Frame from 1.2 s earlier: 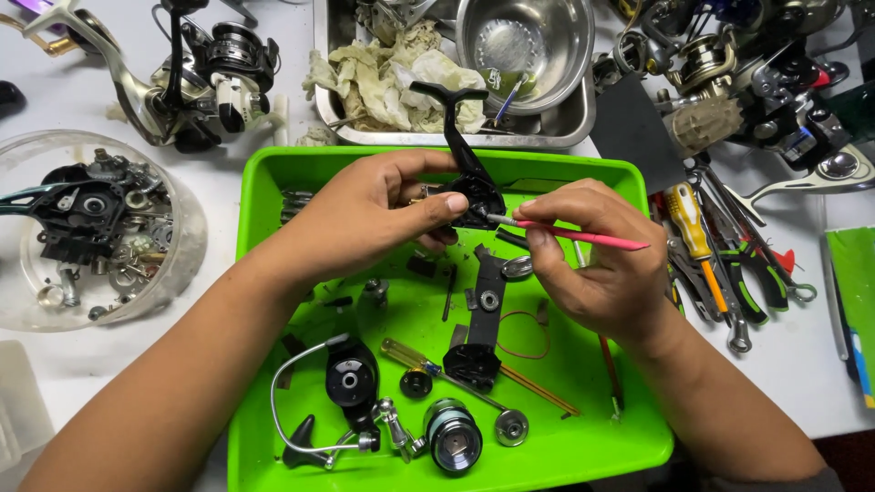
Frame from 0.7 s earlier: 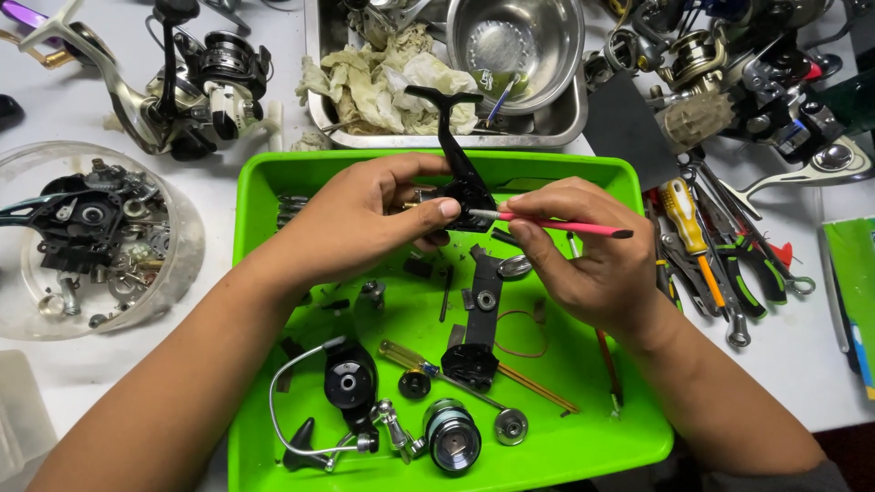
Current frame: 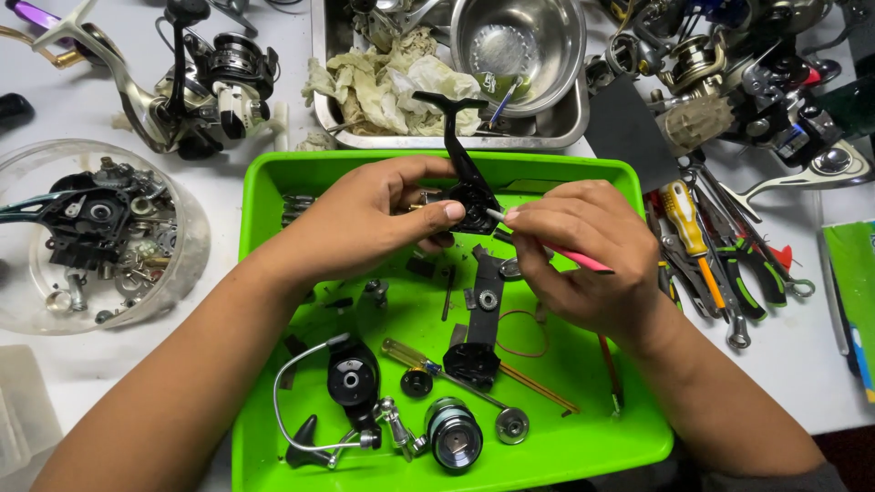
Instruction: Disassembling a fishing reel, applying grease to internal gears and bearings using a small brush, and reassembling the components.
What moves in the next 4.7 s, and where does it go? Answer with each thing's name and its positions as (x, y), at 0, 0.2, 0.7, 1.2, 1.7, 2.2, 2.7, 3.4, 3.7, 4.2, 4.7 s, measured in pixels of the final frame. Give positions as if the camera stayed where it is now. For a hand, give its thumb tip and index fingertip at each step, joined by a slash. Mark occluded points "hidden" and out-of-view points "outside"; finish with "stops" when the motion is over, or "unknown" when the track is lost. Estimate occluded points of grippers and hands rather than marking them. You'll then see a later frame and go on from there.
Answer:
small pink-handled brush: (550, 243) (548, 243) (546, 243) (566, 222) (552, 219) (543, 233) (556, 224) (548, 228) (555, 227) (558, 229) (551, 245)
left hand: (462, 212)/(476, 183) (463, 216)/(472, 184) (466, 222)/(468, 177) (466, 220)/(471, 181) (470, 230)/(479, 185) (472, 228)/(473, 186) (470, 229)/(480, 193) (467, 229)/(475, 191) (465, 220)/(472, 187) (463, 214)/(467, 185) (463, 213)/(467, 185)
right hand: (514, 225)/(511, 223) (512, 226)/(509, 227) (506, 231)/(509, 225) (531, 214)/(534, 210) (517, 220)/(519, 206) (506, 230)/(509, 220) (521, 215)/(523, 213) (507, 227)/(515, 221) (520, 219)/(522, 213) (523, 219)/(525, 216) (513, 236)/(511, 236)

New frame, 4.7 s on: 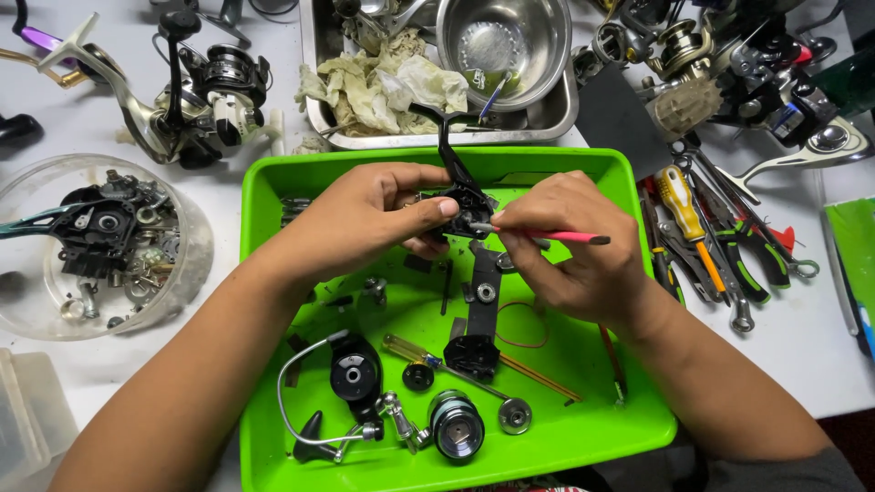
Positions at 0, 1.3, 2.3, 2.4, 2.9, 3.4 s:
small pink-handled brush: (539, 234) (556, 212) (544, 232) (543, 233) (547, 228) (542, 224)
right hand: (501, 226)/(500, 226) (517, 206)/(521, 200) (502, 228)/(498, 221) (502, 228)/(495, 223) (506, 221)/(504, 216) (503, 218)/(501, 213)

